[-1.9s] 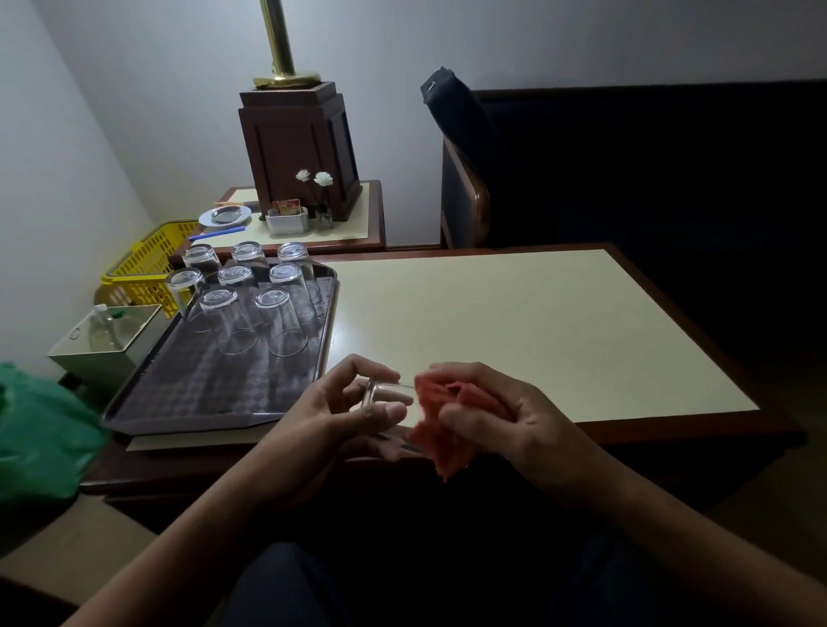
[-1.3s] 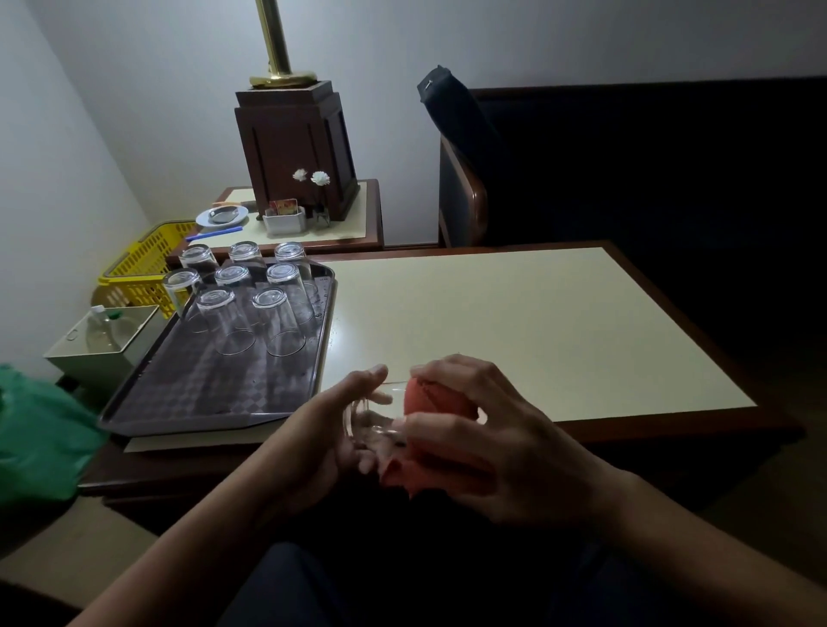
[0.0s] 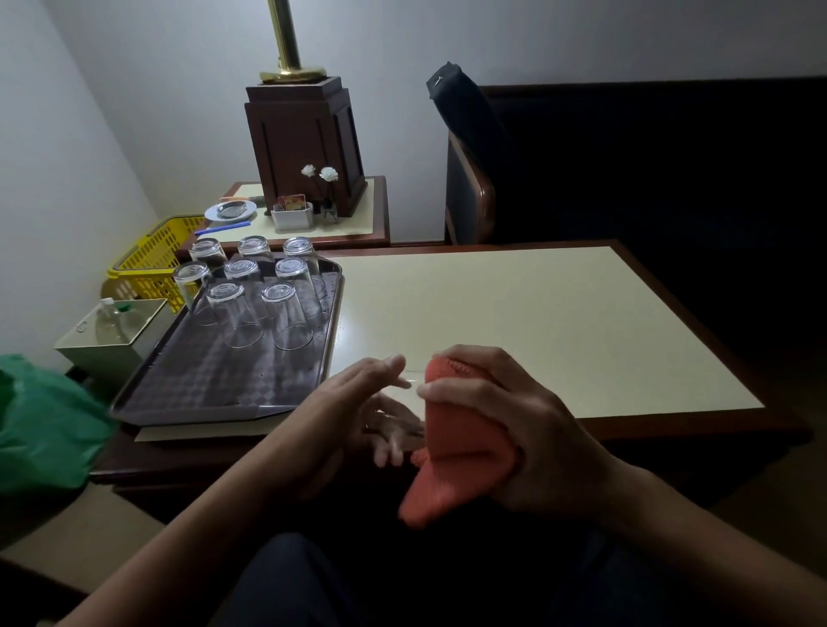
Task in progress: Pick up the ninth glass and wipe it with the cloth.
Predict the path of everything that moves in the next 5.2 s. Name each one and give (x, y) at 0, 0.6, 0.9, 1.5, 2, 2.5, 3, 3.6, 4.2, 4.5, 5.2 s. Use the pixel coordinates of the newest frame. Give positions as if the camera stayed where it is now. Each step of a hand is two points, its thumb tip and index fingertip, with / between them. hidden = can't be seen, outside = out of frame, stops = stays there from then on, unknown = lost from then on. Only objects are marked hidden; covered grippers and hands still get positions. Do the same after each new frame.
clear drinking glass: (408, 411) (419, 425) (431, 422) (414, 398) (414, 400) (400, 400) (409, 396) (346, 330) (336, 363) (381, 400) (408, 416)
red cloth: (459, 440) (465, 404) (466, 391) (456, 401) (465, 390) (457, 395) (471, 373) (510, 367) (478, 377) (485, 379) (455, 422)
left hand: (409, 365)/(414, 388) (417, 409)/(423, 399) (417, 403)/(420, 392) (415, 401)/(420, 371) (404, 404)/(415, 371) (398, 364)/(407, 382) (395, 374)/(408, 371) (332, 327)/(339, 318) (292, 309)/(340, 341) (384, 358)/(405, 381) (397, 443)/(399, 393)
right hand: (438, 463)/(427, 380) (441, 402)/(429, 390) (477, 344)/(445, 347) (448, 421)/(442, 365) (444, 426)/(441, 359) (439, 430)/(431, 364) (466, 395)/(464, 339) (518, 327)/(467, 349) (513, 351)/(465, 359) (516, 354)/(477, 357) (435, 441)/(437, 376)

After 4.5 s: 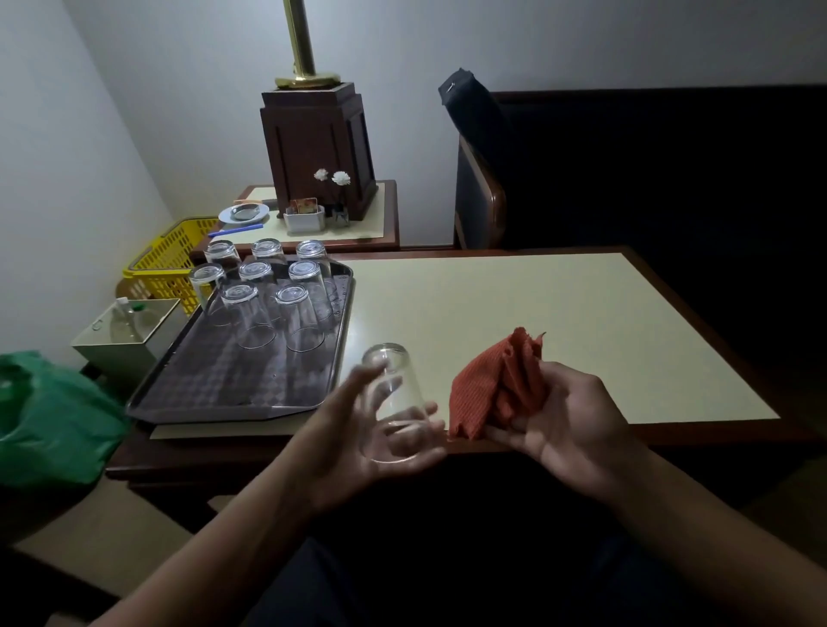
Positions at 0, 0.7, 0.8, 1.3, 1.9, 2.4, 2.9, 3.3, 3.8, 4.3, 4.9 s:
clear drinking glass: (394, 403) (421, 419) (425, 420) (433, 420) (437, 411) (435, 410) (434, 407) (429, 424) (427, 418) (426, 396) (428, 380)
red cloth: (498, 384) (469, 427) (469, 431) (488, 407) (481, 413) (482, 413) (487, 407) (487, 411) (478, 417) (492, 382) (506, 379)
left hand: (398, 362)/(418, 384) (410, 445)/(412, 396) (418, 470)/(431, 399) (426, 375)/(429, 417) (441, 422)/(442, 378) (431, 422)/(434, 382) (429, 387)/(424, 391) (431, 380)/(433, 428) (439, 409)/(433, 402) (411, 365)/(426, 414) (408, 374)/(407, 372)
right hand: (528, 359)/(489, 362) (448, 444)/(451, 380) (473, 409)/(451, 388) (469, 447)/(463, 370) (472, 414)/(460, 369) (476, 410)/(463, 374) (478, 414)/(464, 369) (469, 458)/(461, 375) (464, 435)/(457, 377) (474, 419)/(480, 353) (487, 386)/(491, 351)

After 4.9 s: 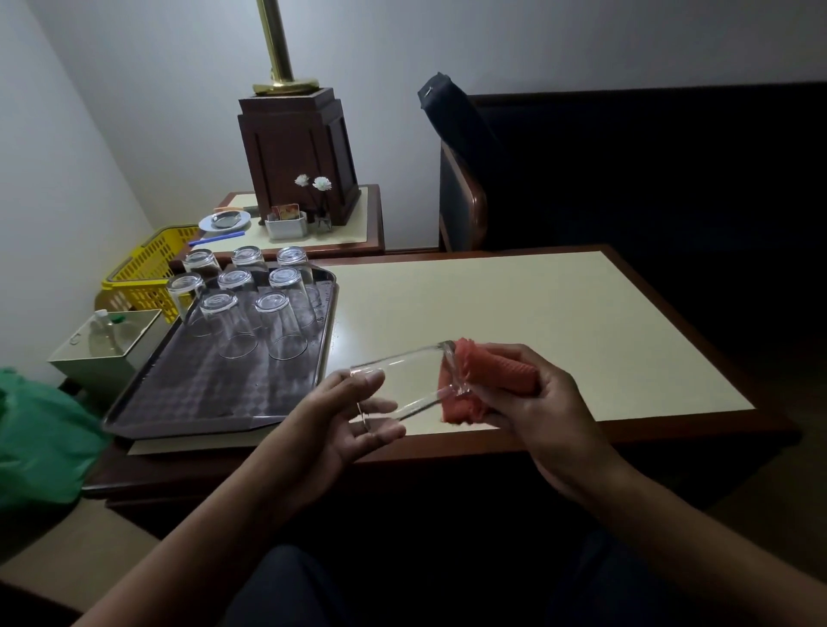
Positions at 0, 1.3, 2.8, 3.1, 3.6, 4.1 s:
clear drinking glass: (407, 384) (406, 392) (401, 408) (405, 414) (397, 432) (385, 426)
red cloth: (485, 380) (464, 408) (460, 433) (467, 401) (451, 428) (417, 403)
left hand: (385, 380)/(387, 377) (413, 434)/(389, 376) (385, 373)/(413, 391) (397, 379)/(412, 388) (397, 391)/(415, 401) (369, 403)/(384, 401)
right hand: (466, 388)/(469, 353) (475, 367)/(447, 368) (450, 445)/(437, 409) (456, 408)/(453, 366) (457, 439)/(437, 411) (432, 436)/(410, 415)

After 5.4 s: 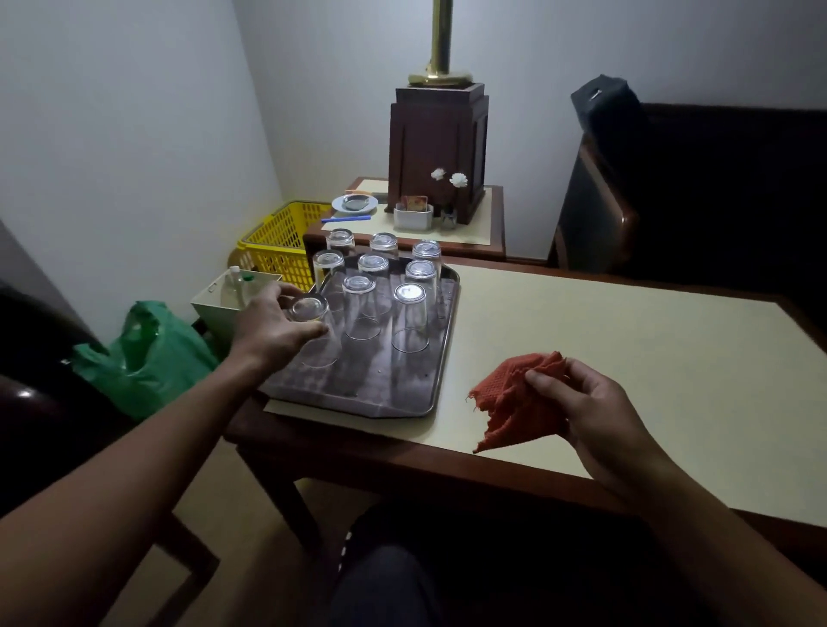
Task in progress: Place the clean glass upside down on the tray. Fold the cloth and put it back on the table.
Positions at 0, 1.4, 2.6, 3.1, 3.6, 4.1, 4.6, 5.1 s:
clear drinking glass: (314, 332) (334, 301) stops
red cloth: (519, 401) (593, 379) (530, 390) (558, 349) (535, 428) (547, 397) (602, 336) (603, 266)
left hand: (332, 329)/(303, 297) (552, 364)/(551, 364) (519, 359)/(531, 330) (476, 362)/(493, 361) (476, 386)/(476, 372) (481, 396)/(479, 358) (577, 345)/(563, 341) (510, 226)/(512, 228)
right hand: (533, 376)/(526, 365) (618, 271)/(613, 264) (599, 366)/(595, 374) (649, 373)/(634, 367) (588, 384)/(595, 379) (580, 339)/(588, 338) (670, 232)/(667, 239) (735, 205)/(732, 209)

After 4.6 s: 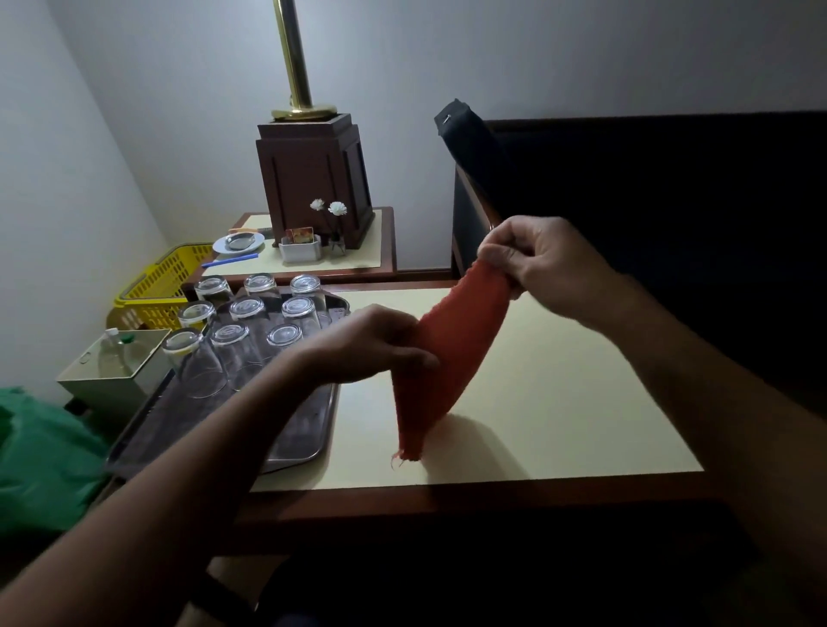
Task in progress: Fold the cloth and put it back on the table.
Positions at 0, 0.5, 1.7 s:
red cloth: (448, 352) (443, 285) (435, 419)
left hand: (430, 363)/(420, 361) (351, 259)/(354, 261) (408, 437)/(410, 424)
right hand: (484, 249)/(482, 255) (538, 216)/(535, 221) (476, 434)/(460, 411)

